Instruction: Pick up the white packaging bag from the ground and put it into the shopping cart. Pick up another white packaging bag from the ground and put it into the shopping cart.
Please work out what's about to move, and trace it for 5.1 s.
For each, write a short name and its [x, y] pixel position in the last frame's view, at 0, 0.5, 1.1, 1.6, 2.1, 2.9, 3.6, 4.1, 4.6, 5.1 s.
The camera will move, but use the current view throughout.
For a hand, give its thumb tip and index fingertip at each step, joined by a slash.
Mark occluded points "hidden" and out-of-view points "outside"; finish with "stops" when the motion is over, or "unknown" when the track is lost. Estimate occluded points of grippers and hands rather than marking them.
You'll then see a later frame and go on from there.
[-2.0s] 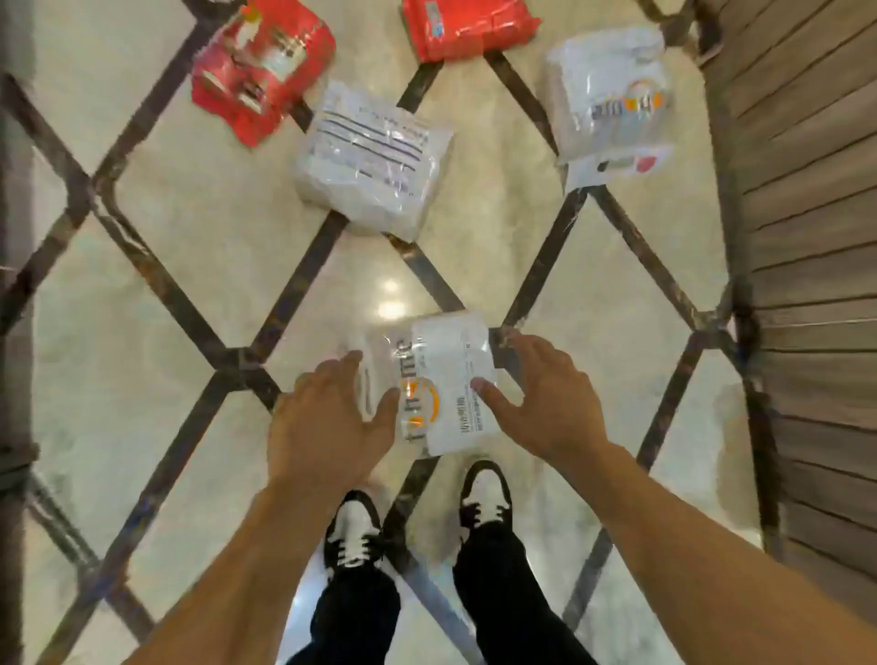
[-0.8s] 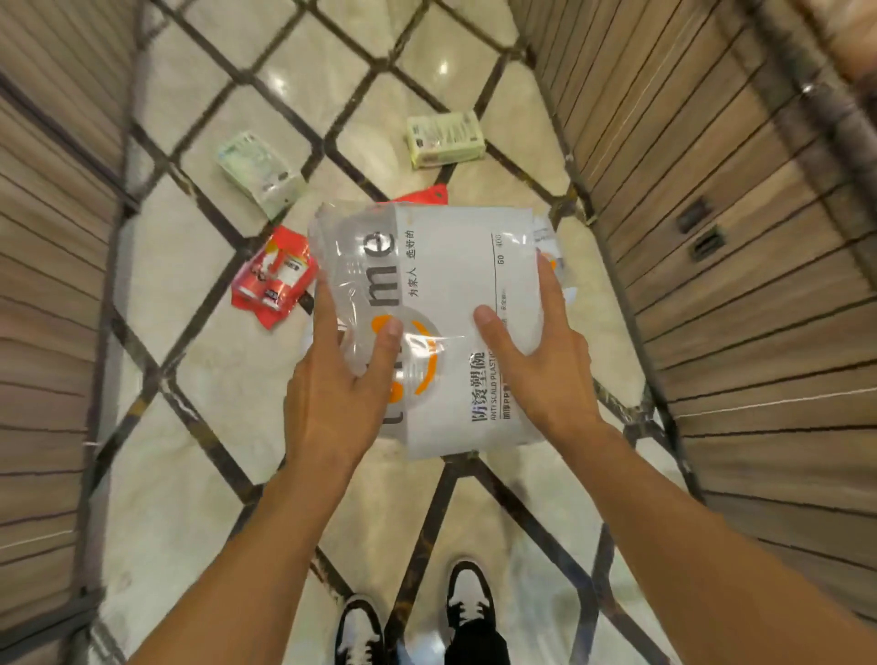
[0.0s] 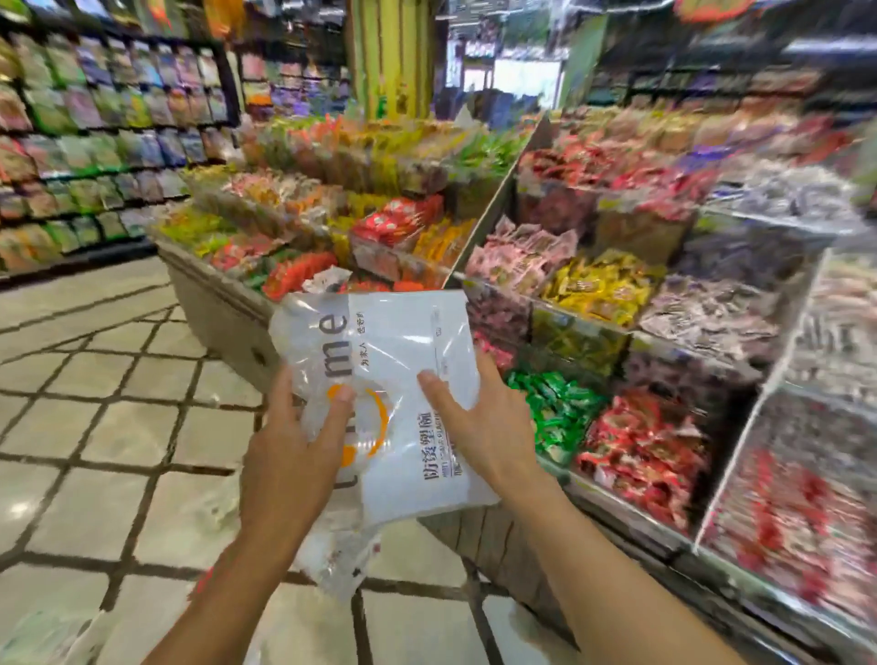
white bag with orange logo: [388, 404] outside hidden hidden outside outside outside outside hidden hidden
left hand: [346, 390]/[304, 355] outside unknown
right hand: [425, 372]/[449, 348] outside unknown

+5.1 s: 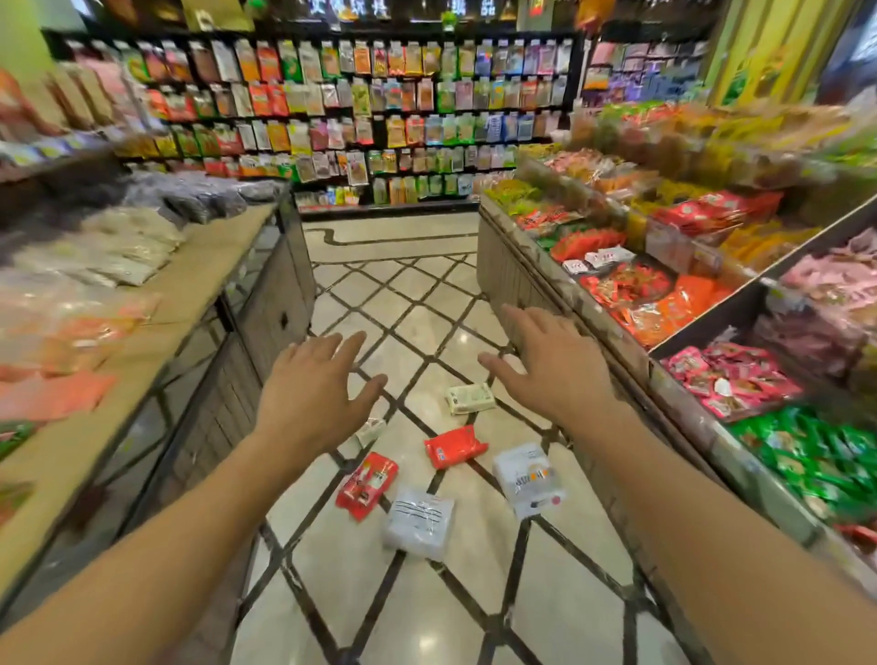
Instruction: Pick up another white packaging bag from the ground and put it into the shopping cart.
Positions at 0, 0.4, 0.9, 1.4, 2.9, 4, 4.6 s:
white bag with black stripes: [419, 522] [419, 522] [419, 522] [421, 517] [437, 282] [775, 325] hidden
left hand: [386, 374]/[358, 336] [387, 344]/[370, 329] [393, 381]/[385, 383] [407, 490]/[398, 482] [415, 262]/[404, 266] [771, 261]/[780, 264] unknown
right hand: [479, 351]/[505, 308] [438, 330]/[454, 302] [420, 374]/[437, 367] [431, 496]/[450, 483] [455, 262]/[464, 262] [875, 302]/outside unknown

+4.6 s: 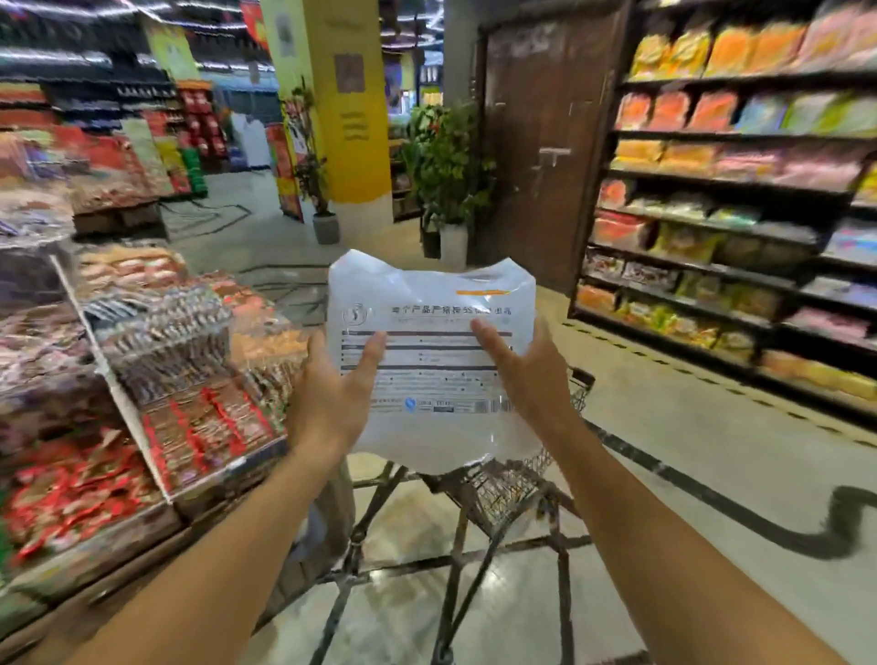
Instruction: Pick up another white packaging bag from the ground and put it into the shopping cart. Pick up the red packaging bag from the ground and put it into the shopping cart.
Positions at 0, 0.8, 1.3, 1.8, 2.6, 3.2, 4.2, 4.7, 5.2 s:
white bag with black stripes: [430, 363] [497, 287] [482, 345] [465, 412] [455, 407] [480, 338] hidden hidden hidden
left hand: [377, 331]/[354, 336] [474, 269]/[457, 276] [462, 339]/[444, 349] [448, 407]/[433, 419] [434, 396]/[418, 404] [398, 330]/[361, 335] unknown
right hand: [475, 322]/[501, 313] [519, 264]/[527, 263] [488, 330]/[488, 327] [468, 392]/[469, 389] [450, 381]/[460, 380] [403, 301]/[375, 297] unknown

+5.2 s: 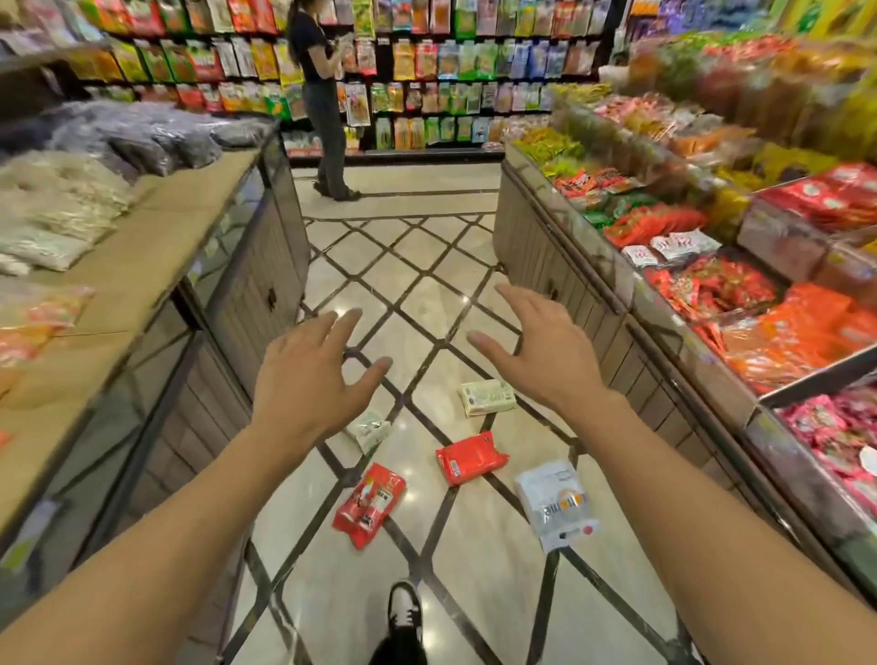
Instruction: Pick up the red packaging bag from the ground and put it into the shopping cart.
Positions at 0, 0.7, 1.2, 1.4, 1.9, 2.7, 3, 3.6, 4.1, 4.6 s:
red bag showing paper cups: [370, 505] [370, 505] [370, 505] [376, 501] [386, 493] [387, 484] [384, 460] [427, 245] [537, 122] [793, 270]
red bag with barcode: [471, 458] [471, 458] [471, 458] [470, 458] [440, 459] [431, 463] [435, 437] [507, 243] [685, 147] outside
left hand: [388, 356]/[355, 311] [407, 355]/[393, 347] [403, 459]/[389, 453] [394, 474]/[373, 463] [393, 462]/[370, 467] [394, 457]/[379, 465] [386, 428]/[377, 439] [427, 214]/[420, 230] [563, 84]/[537, 124] outside/[847, 244]
right hand: [471, 329]/[499, 278] [440, 342]/[453, 328] [461, 450]/[488, 451] [468, 443]/[498, 475] [431, 454]/[448, 447] [423, 448]/[438, 448] [429, 418]/[444, 417] [512, 216]/[526, 221] [702, 103]/[737, 117] outside

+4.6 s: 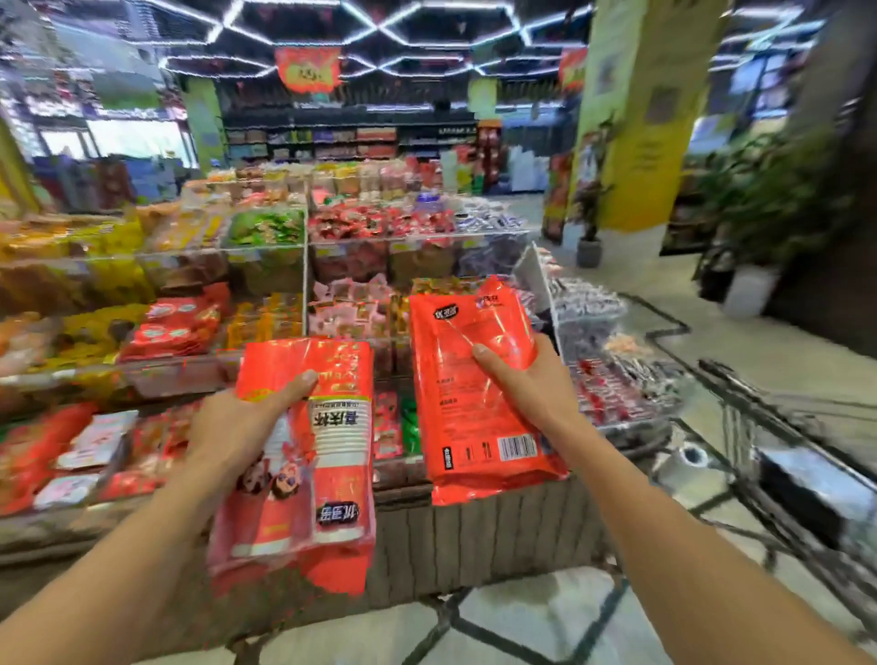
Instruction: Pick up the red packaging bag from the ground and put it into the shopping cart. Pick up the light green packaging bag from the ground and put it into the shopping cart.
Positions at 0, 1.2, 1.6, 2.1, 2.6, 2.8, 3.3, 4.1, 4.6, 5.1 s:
red bag showing paper cups: [299, 459] outside outside outside outside outside outside outside hidden hidden
red bag with barcode: [482, 394] outside outside outside outside outside outside outside hidden hidden
left hand: [313, 374]/[288, 408] outside outside outside outside/[858, 454] outside/[852, 476] [865, 464]/[832, 481] [872, 367]/[832, 350] outside outside
right hand: [472, 347]/[505, 343] outside outside outside outside outside outside outside/[859, 352] outside/[838, 291] outside/[856, 343]

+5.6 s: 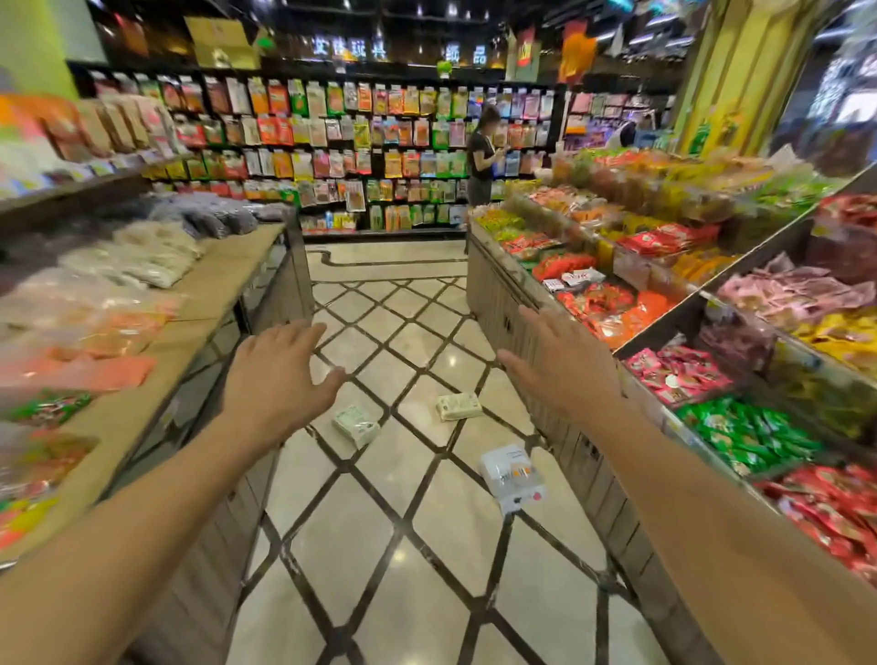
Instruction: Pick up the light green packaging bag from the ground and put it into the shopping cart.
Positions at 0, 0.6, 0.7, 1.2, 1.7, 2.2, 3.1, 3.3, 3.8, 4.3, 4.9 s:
pale whitish-green bag: [356, 425] [356, 425] [356, 425] [356, 425] [356, 425] [356, 425] [369, 416] [374, 411] [374, 414] [374, 410] [391, 310]
light yellow-green bag: [459, 406] [459, 406] [459, 406] [459, 406] [459, 406] [459, 406] [442, 403] [416, 412] [411, 420] [408, 416] [434, 330]
left hand: [344, 371]/[318, 337] [359, 262]/[345, 241] [359, 261]/[343, 244] [362, 249]/[352, 242] [373, 251]/[365, 252] [384, 335]/[378, 337] [385, 408]/[381, 406] [388, 403]/[385, 402] [376, 400]/[363, 404] [376, 397]/[366, 397] [394, 300]/[385, 294]
right hand: [499, 348]/[523, 306] [432, 258]/[445, 238] [426, 254]/[437, 235] [410, 250]/[418, 240] [410, 252]/[417, 247] [415, 331]/[421, 330] [409, 409]/[418, 406] [402, 419]/[403, 416] [402, 402]/[411, 400] [398, 398]/[410, 394] [424, 303]/[441, 300]

